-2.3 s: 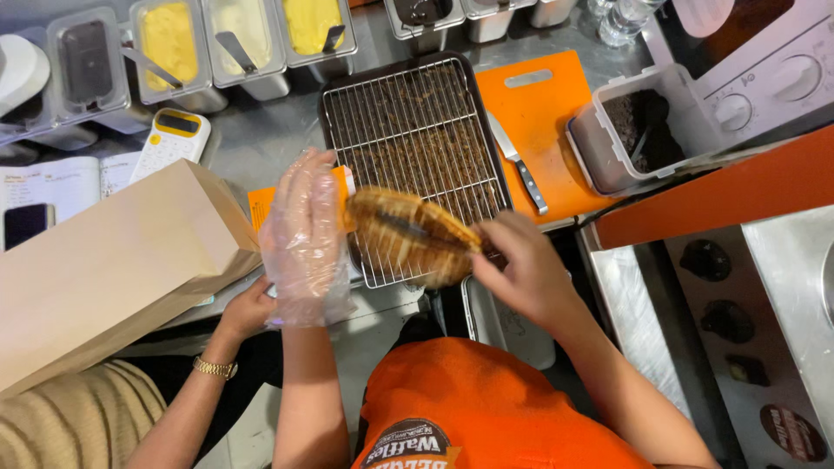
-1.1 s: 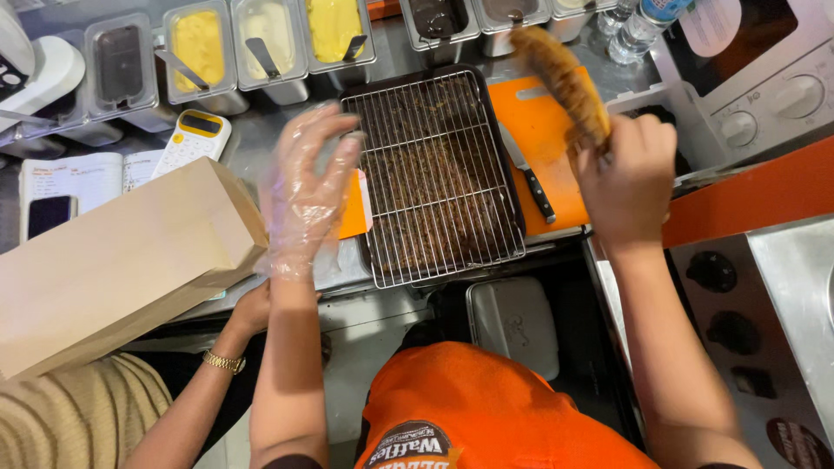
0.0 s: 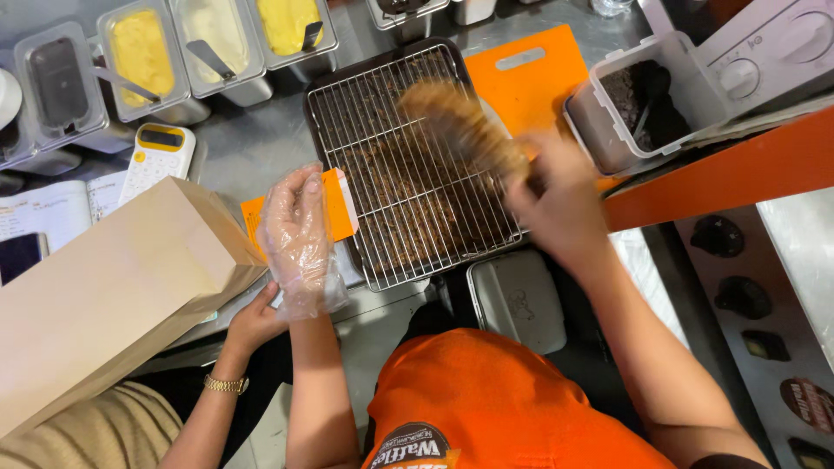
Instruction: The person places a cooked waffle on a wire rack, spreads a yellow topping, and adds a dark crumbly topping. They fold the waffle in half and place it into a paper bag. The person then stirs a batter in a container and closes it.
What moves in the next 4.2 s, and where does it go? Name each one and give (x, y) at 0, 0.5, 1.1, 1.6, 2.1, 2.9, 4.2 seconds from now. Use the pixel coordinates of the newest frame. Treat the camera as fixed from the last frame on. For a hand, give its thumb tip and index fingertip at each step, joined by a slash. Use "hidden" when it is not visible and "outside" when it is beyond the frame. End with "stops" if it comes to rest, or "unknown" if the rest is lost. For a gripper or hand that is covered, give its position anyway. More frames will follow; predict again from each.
round waffle: (463, 128) (440, 169) (429, 169) (438, 190) (438, 190) (438, 190) (470, 207)
metal tongs: (502, 159) (476, 171) (477, 254) (524, 214) (528, 240) (543, 238) (514, 211)
left hand: (312, 183)/(312, 173) (372, 178)/(346, 146) (455, 149)/(416, 112) (444, 206)/(461, 157) (457, 217)/(469, 167) (456, 215)/(466, 183) (425, 121)/(450, 112)
right hand: (516, 181)/(521, 143) (499, 196)/(504, 158) (505, 272)/(505, 254) (547, 233)/(550, 214) (548, 260)/(550, 240) (565, 256)/(566, 237) (519, 223)/(527, 212)

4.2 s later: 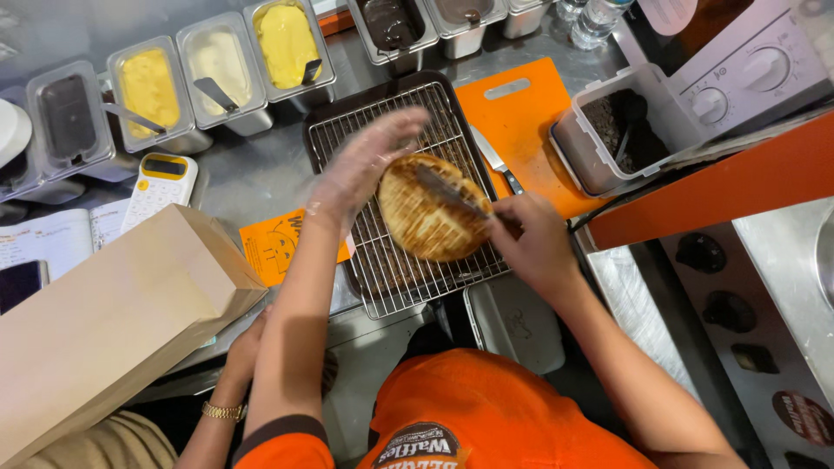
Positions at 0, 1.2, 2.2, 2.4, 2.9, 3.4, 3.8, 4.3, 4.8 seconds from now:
round waffle: (434, 207) (354, 211) (326, 219) (316, 211) (297, 172) (299, 140) (352, 150) stops
metal tongs: (482, 211) (479, 121) (442, 70) stops
metal spreading spatula: (311, 72) (311, 72) (312, 18) (307, 42) (314, 44) (332, 19) (407, 153) (423, 163) (406, 161)
left hand: (389, 132)/(414, 123) (313, 211)/(351, 183) (288, 245)/(319, 220) (281, 236)/(311, 213) (264, 193)/(291, 168) (261, 144)/(288, 120) (304, 119)/(336, 109) (342, 120)/(331, 97) (334, 140)/(342, 102)
right hand: (490, 222)/(496, 211) (461, 124)/(474, 80) (313, 10)/(310, 5) (338, 36)/(333, 29) (330, 21)/(341, 33) (365, 11)/(364, 25) (449, 173)/(438, 157) (463, 186)/(456, 169) (448, 172)/(430, 159)

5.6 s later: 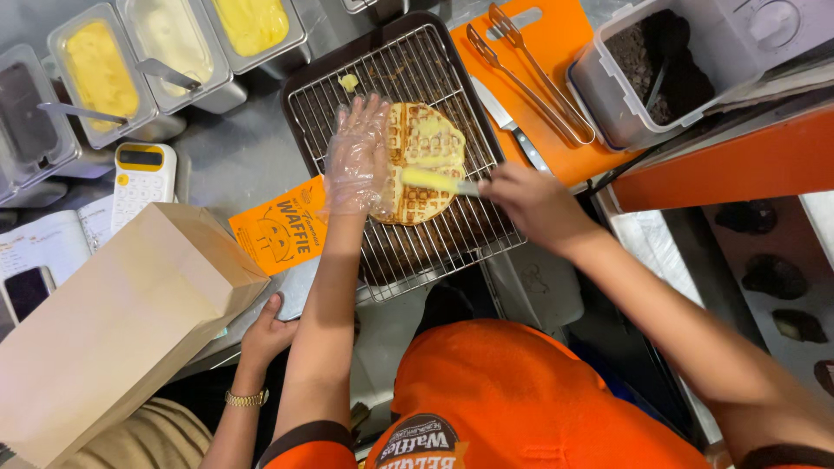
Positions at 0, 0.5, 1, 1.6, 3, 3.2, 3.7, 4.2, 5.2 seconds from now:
metal spreading spatula: (450, 184) (475, 193) (452, 198) (446, 121) (277, 39) (301, 25) (335, 2) (463, 155) (464, 205)
left hand: (379, 139)/(389, 104) (379, 135)/(383, 103) (383, 135)/(376, 102) (376, 143)/(372, 111) (378, 152)/(382, 111) (383, 141)/(385, 115) (385, 135)/(384, 110) (379, 132)/(377, 103) (381, 130)/(379, 102)
right hand: (492, 198)/(487, 193) (514, 194)/(517, 194) (498, 206)/(481, 192) (493, 135)/(477, 121) (307, 27)/(309, 24) (335, 1)/(334, 3) (406, 6)/(416, 31) (510, 183)/(502, 169) (518, 229)/(501, 210)

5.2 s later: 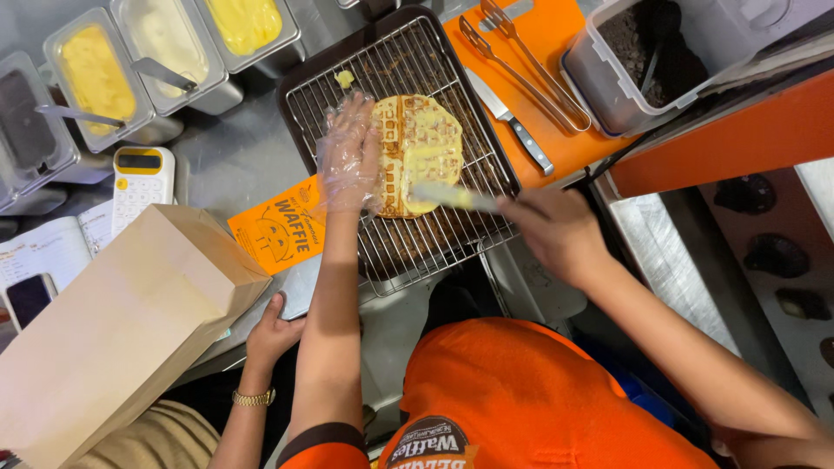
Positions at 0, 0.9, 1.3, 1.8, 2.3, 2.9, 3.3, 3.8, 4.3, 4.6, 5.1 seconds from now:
metal spreading spatula: (463, 198) (435, 126) (427, 151) (382, 107) (335, 62) stops
black spoon: (655, 42) (655, 42) (655, 42) (703, 23) (746, 6) (689, 25) (667, 31) (653, 44) (664, 2) (500, 96) (451, 120)
clear plastic tub of dark crumbs: (652, 56) (652, 56) (652, 56) (652, 56) (652, 56) (739, 28) (696, 41) (679, 43) (630, 27) stops
left hand: (374, 127)/(370, 99) (362, 132)/(359, 104) (363, 143)/(364, 111) (362, 176)/(360, 175) (468, 70)/(472, 58) (636, 27)/(619, 36) (611, 37)/(594, 44) (606, 29)/(586, 42) (493, 62)/(487, 53) (369, 162)/(365, 137) (352, 156)/(347, 132)
right hand: (521, 219)/(501, 201) (485, 144)/(473, 135) (497, 168)/(488, 156) (229, 97)/(234, 97) (728, 16)/outside (682, 64)/(681, 56) (665, 53)/(655, 43) (656, 63)/(649, 60) (639, 45)/(658, 7) (510, 128)/(511, 81) (475, 139)/(466, 101)

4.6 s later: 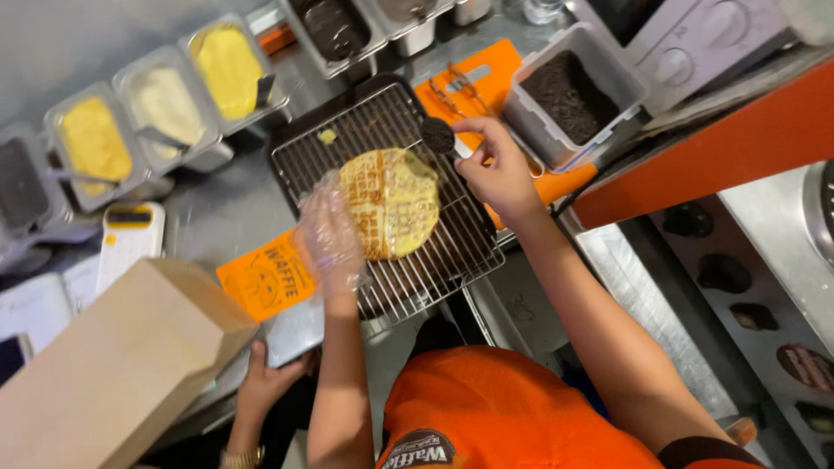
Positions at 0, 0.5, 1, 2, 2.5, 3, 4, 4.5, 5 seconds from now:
round waffle: (387, 203) (387, 203) (387, 203) (387, 203) (387, 203) (387, 203) (387, 203) (387, 203) (364, 193)
black spoon: (446, 139) (409, 157) (385, 145) (406, 153) (417, 181) (410, 211) (404, 155) (382, 220) (380, 175)
left hand: (335, 192)/(334, 170) (322, 187)/(320, 166) (316, 189)/(316, 170) (317, 192)/(318, 172) (323, 189)/(320, 169) (323, 191)/(322, 171) (315, 195)/(315, 176) (316, 191)/(316, 172) (323, 191)/(302, 174)
right hand: (460, 166)/(460, 128) (432, 175)/(423, 143) (410, 161)/(398, 129) (432, 163)/(416, 136) (442, 197)/(426, 173) (435, 221)/(419, 196) (428, 167)/(407, 140) (410, 225)/(383, 207) (414, 186)/(389, 167)

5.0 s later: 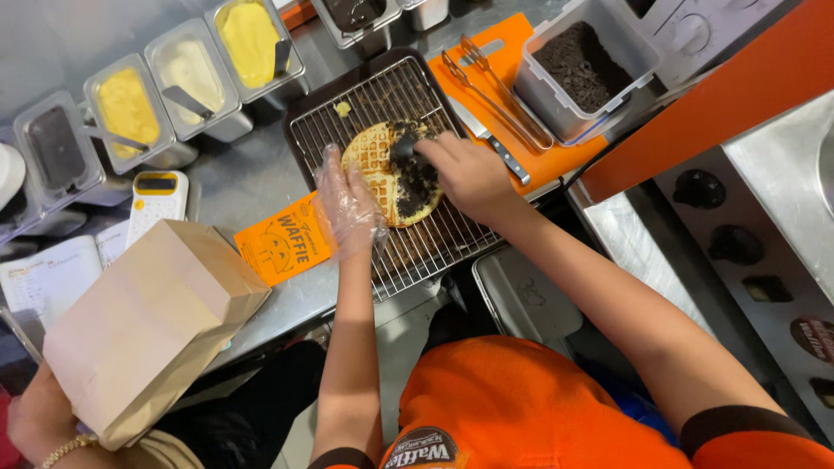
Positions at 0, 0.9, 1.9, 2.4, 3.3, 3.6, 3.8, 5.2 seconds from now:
round waffle: (392, 173) (435, 172) (424, 134) stops
metal tongs: (498, 95) (498, 95) (498, 95) (498, 95) (498, 95) (498, 95) (498, 95) (487, 64)
black spoon: (410, 151) (583, 92) (596, 63) stops
orange paper waffle sleeve: (288, 240) (288, 240) (288, 240) (288, 240) (288, 240) (288, 240) (288, 240) (299, 138)
left hand: (353, 165)/(334, 147) (476, 179)/(440, 137) (469, 295)/(504, 280) (429, 311)/(458, 316) (435, 284)/(438, 257) (448, 242)/(444, 226) (449, 243)/(449, 226) (316, 105)/(312, 79)
right hand: (443, 165)/(421, 143) (571, 106)/(588, 83) (534, 265)/(528, 265) (473, 286)/(472, 284) (449, 249)/(452, 246) (451, 227)/(458, 237) (455, 219)/(455, 228) (512, 99)/(512, 79)

